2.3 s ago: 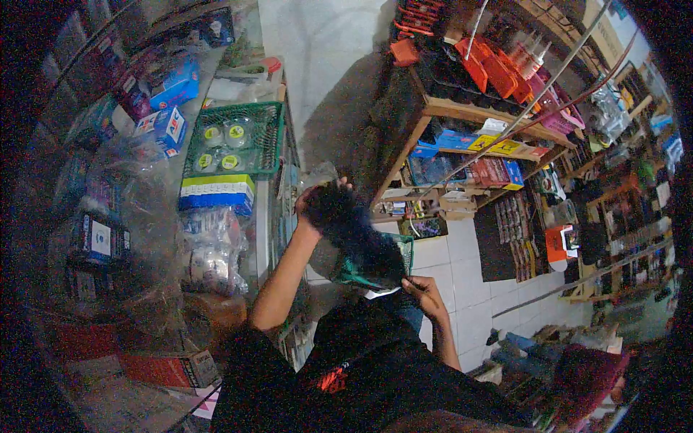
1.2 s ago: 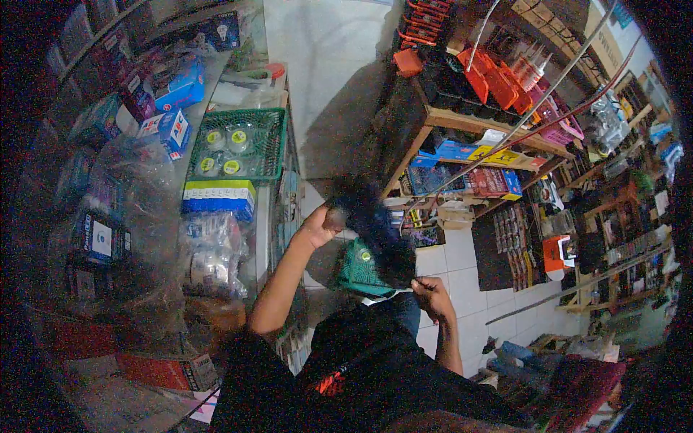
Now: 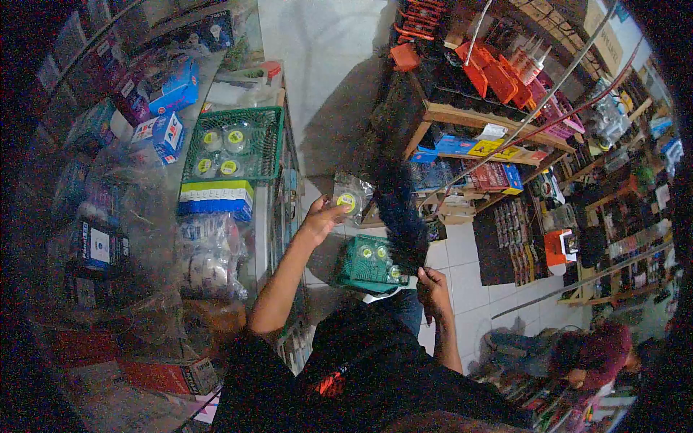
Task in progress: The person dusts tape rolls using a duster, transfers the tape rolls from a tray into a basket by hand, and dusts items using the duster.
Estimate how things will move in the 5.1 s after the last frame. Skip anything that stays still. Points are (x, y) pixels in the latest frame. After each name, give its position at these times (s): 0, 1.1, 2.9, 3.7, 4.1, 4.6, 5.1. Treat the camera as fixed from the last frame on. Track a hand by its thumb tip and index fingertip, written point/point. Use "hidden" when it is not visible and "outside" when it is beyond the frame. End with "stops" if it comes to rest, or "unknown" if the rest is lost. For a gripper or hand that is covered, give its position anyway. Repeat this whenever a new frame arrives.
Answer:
black feather duster with pink handle: (405, 225) (368, 236) (385, 231) (367, 237) (354, 247) stops
clear wrapped tape roll with yellow label: (349, 200) hidden (338, 203) (324, 196) (326, 190) (322, 188) (321, 189)
left hand: (344, 207)/(340, 196) (344, 206)/(340, 189) (338, 198)/(343, 194) (313, 185)/(341, 183) (307, 182)/(343, 178) (304, 181)/(338, 176) (300, 182)/(337, 176)
right hand: (419, 270)/(418, 281) (407, 280)/(412, 292) (410, 284)/(411, 296) (397, 289)/(399, 299) stops

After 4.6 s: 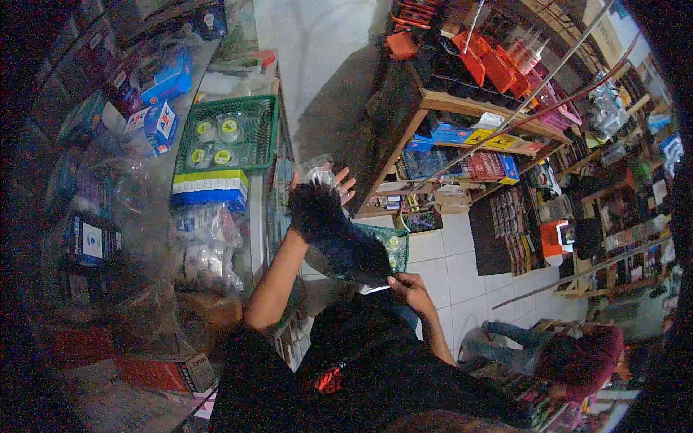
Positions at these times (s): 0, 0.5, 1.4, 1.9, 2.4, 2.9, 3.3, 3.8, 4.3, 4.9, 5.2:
black feather duster with pink handle: (346, 240) (349, 239) (371, 225) (387, 226) (387, 225) (384, 232) (369, 234) (363, 233) (381, 230) (366, 228) (372, 224)
clear wrapped tape roll with yellow label: (318, 176) (317, 177) (325, 191) (342, 194) (340, 194) (339, 194) (329, 189) (328, 183) (330, 191) (319, 186) (323, 188)
left hand: (299, 169)/(334, 163) (295, 171)/(333, 163) (317, 175)/(342, 174) (325, 176)/(352, 180) (321, 176)/(353, 181) (325, 182)/(348, 185) (326, 182)/(357, 185) (318, 178)/(352, 181) (310, 177)/(346, 175) (306, 176)/(343, 172) (304, 175)/(341, 172)
right hand: (392, 277)/(393, 287) (394, 278)/(398, 289) (402, 275)/(405, 287) (408, 276)/(410, 289) (403, 280)/(404, 290) (404, 282)/(403, 290) (401, 285)/(401, 294) (396, 288)/(400, 298) (398, 286)/(397, 293) (394, 284)/(396, 295) (396, 279)/(397, 290)

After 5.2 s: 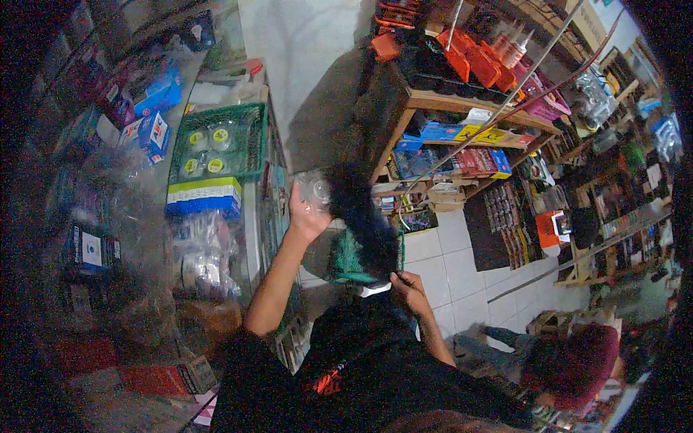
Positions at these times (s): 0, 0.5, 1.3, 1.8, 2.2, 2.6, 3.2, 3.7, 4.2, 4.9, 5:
black feather duster with pink handle: (365, 224) (372, 229) (347, 238) (348, 238) (360, 225) (375, 192) (380, 68) (419, 57) (402, 49) stops
clear wrapped tape roll with yellow label: (314, 191) (315, 189) (318, 181) (320, 180) (315, 193) (313, 188) (309, 185) (302, 181) (299, 180) (254, 126) (239, 142)
left hand: (295, 179)/(331, 174) (294, 178)/(325, 173) (295, 180)/(331, 173) (296, 180)/(332, 174) (297, 179)/(332, 176) (292, 177)/(321, 173) (287, 176)/(321, 172) (279, 173)/(313, 168) (278, 173)/(304, 170) (273, 171)/(294, 166) (274, 170)/(294, 167)
right hand: (392, 277)/(394, 288) (398, 273)/(401, 284) (390, 280)/(394, 289) (392, 278)/(395, 288) (391, 274)/(398, 285) (389, 251)/(388, 248) (392, 159)/(405, 125) (419, 79)/(431, 72) (385, 96)/(406, 68) (258, 128)/(264, 112) (242, 141)/(240, 125)

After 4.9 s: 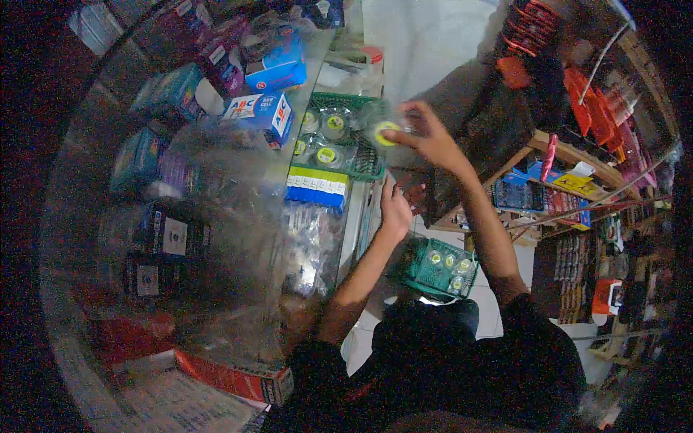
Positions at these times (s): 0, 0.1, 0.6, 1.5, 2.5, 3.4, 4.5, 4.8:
clear wrapped tape roll with yellow label: (383, 130) (361, 140) (357, 159) (364, 161) stops
clear wrapped tape roll with yellow label: (465, 265) (465, 265) (465, 265) (465, 265) (473, 263) (438, 268) (466, 270) (460, 263)
left hand: (388, 178)/(409, 178) (389, 177)/(410, 178) (387, 179)/(408, 182) (392, 180)/(416, 182) (393, 178)/(423, 179) (437, 238)/(431, 233) (468, 271)/(470, 266) (463, 258)/(463, 252)
right hand: (390, 135)/(396, 118) (367, 142)/(366, 123) (358, 156)/(355, 139) (453, 267)/(448, 268) (457, 267)/(474, 259) (429, 278)/(445, 272) (479, 277)/(474, 276) (479, 273)/(474, 269)

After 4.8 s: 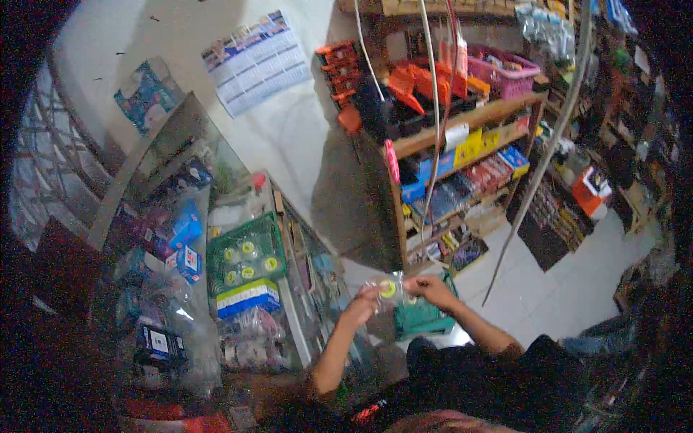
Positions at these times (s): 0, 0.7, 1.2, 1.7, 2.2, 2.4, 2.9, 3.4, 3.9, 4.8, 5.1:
black feather duster with pink handle: (375, 114) (375, 114) (374, 152) (385, 250) (373, 268) (369, 272) (364, 298) (376, 279) (367, 294) stops
clear wrapped tape roll with yellow label: (388, 289) (369, 281) (356, 276) (348, 267) (335, 272) (336, 269) (339, 262) (330, 270) (340, 260) stops
left hand: (382, 285)/(385, 280) (362, 274)/(370, 273) (345, 268)/(356, 266) (337, 262)/(345, 258) (322, 264)/(336, 260) (311, 265)/(328, 255) (306, 265)/(331, 251) stops
right hand: (407, 286)/(405, 285) (398, 171)/(402, 167) (386, 217)/(382, 207) (426, 301)/(422, 302) (416, 318)/(411, 314) (414, 312)/(419, 321) (416, 315)/(423, 324) (420, 313)/(421, 319) (422, 312)/(425, 319) (423, 307)/(428, 316) (425, 306)/(425, 311)

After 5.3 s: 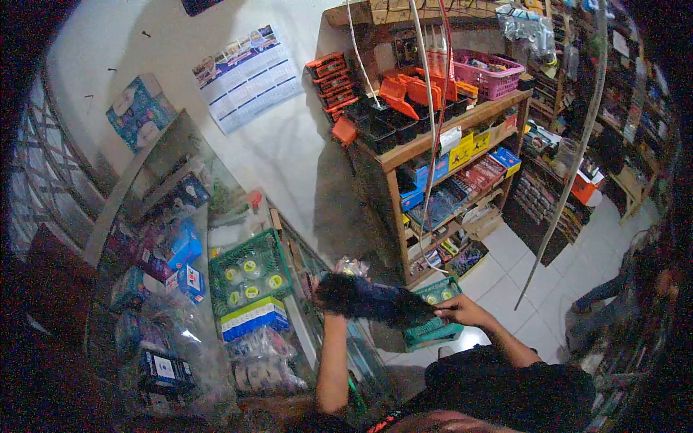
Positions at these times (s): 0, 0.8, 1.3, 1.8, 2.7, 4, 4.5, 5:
black feather duster with pink handle: (378, 302) (384, 302) (389, 299) (392, 287) (390, 284) (399, 291) (409, 282) (401, 290)
left hand: (316, 276)/(344, 260) (317, 275)/(344, 259) (318, 274)/(346, 258) (318, 274)/(345, 260) (332, 274)/(344, 265) stops
right hand: (437, 312)/(436, 314) (442, 307)/(448, 314) (447, 308)/(453, 314) (448, 308)/(448, 309) (446, 301)/(455, 309) (452, 303)/(466, 309) (458, 300)/(472, 307) (454, 299)/(463, 305)

